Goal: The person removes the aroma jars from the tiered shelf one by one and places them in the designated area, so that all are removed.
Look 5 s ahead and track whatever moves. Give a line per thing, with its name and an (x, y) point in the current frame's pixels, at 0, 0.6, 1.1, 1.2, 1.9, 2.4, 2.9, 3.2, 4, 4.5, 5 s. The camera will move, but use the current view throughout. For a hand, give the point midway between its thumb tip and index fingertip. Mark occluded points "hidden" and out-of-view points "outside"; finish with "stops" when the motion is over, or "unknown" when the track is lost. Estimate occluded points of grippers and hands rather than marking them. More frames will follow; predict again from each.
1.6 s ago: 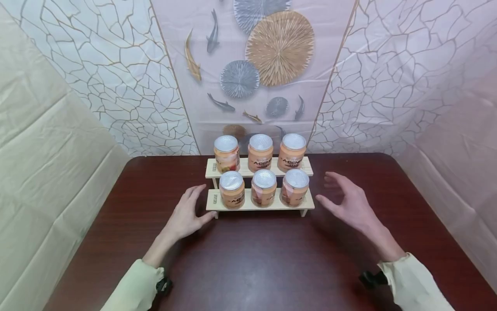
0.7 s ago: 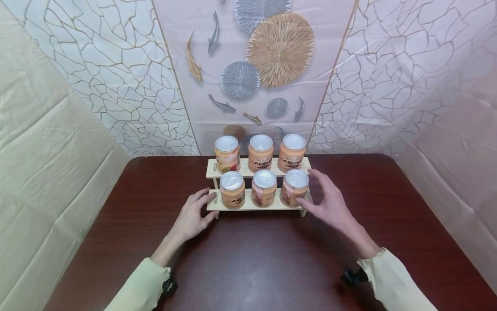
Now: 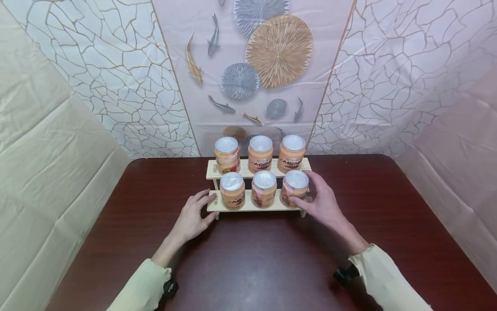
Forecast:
orange aroma jar with white lid: (294, 188) (296, 188) (312, 184) (316, 183) (332, 183) (333, 187) (331, 189) stops
right hand: (301, 186) (301, 186) (318, 181) (322, 180) (339, 178) (339, 183) (338, 186) (337, 186) (340, 178) (306, 185) (284, 187)

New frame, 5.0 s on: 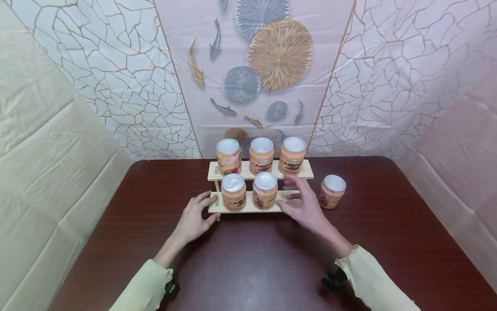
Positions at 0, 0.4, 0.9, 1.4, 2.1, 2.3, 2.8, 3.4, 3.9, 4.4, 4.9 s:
orange aroma jar with white lid: (265, 191) (265, 191) (265, 191) (265, 190) (265, 190) (265, 191) (271, 189) (293, 185) (317, 178) (336, 171) (354, 166)
right hand: (285, 189) (278, 189) (272, 189) (271, 188) (270, 188) (271, 188) (277, 186) (298, 182) (323, 175) (343, 168) (362, 163)

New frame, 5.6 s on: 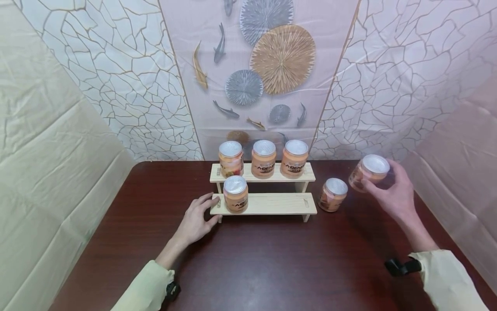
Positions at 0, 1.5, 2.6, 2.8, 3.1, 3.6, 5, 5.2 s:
orange aroma jar with white lid: (369, 174) (358, 195) stops
right hand: (377, 170) (366, 192) (364, 194) (365, 193) (370, 187) (302, 193) (244, 192) (243, 192)

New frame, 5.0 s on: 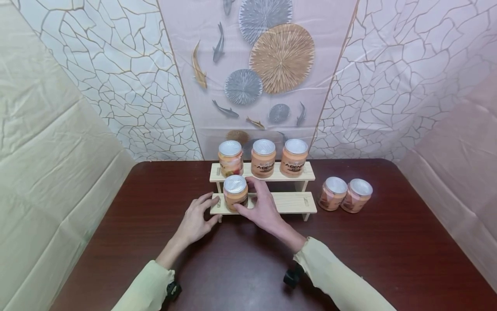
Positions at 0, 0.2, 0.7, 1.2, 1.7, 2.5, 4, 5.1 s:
orange aroma jar with white lid: (235, 194) (235, 193) (235, 193) (236, 193) (251, 193) (302, 185) (385, 175) (394, 186)
right hand: (244, 192) (243, 191) (242, 191) (243, 191) (257, 191) (309, 183) (392, 173) (402, 184)

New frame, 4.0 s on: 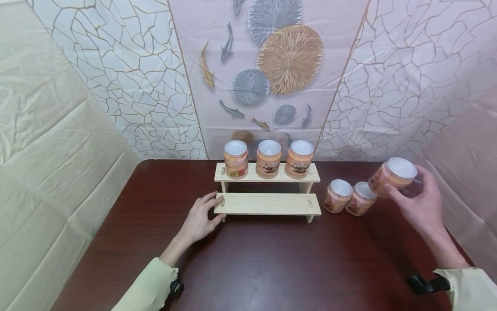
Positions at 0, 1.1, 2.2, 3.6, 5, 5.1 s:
orange aroma jar with white lid: (392, 178) (400, 190) (387, 204) (392, 202) stops
right hand: (399, 177) (409, 188) (395, 201) (383, 174) (307, 155) (306, 155)

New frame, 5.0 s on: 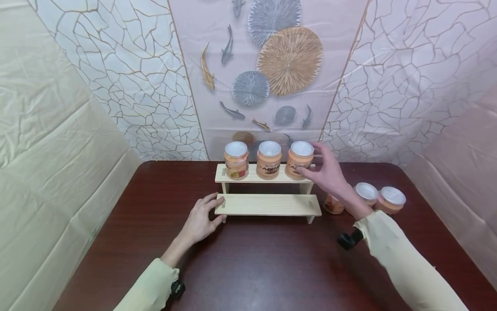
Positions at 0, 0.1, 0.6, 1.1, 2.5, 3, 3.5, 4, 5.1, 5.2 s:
orange aroma jar with white lid: (300, 161) (300, 161) (300, 161) (301, 160) (346, 176) (353, 191) (353, 202) (352, 212) (345, 218) (345, 218)
right hand: (307, 156) (306, 156) (304, 156) (307, 156) (353, 172) (361, 187) (361, 199) (359, 208) (354, 215) (353, 215)

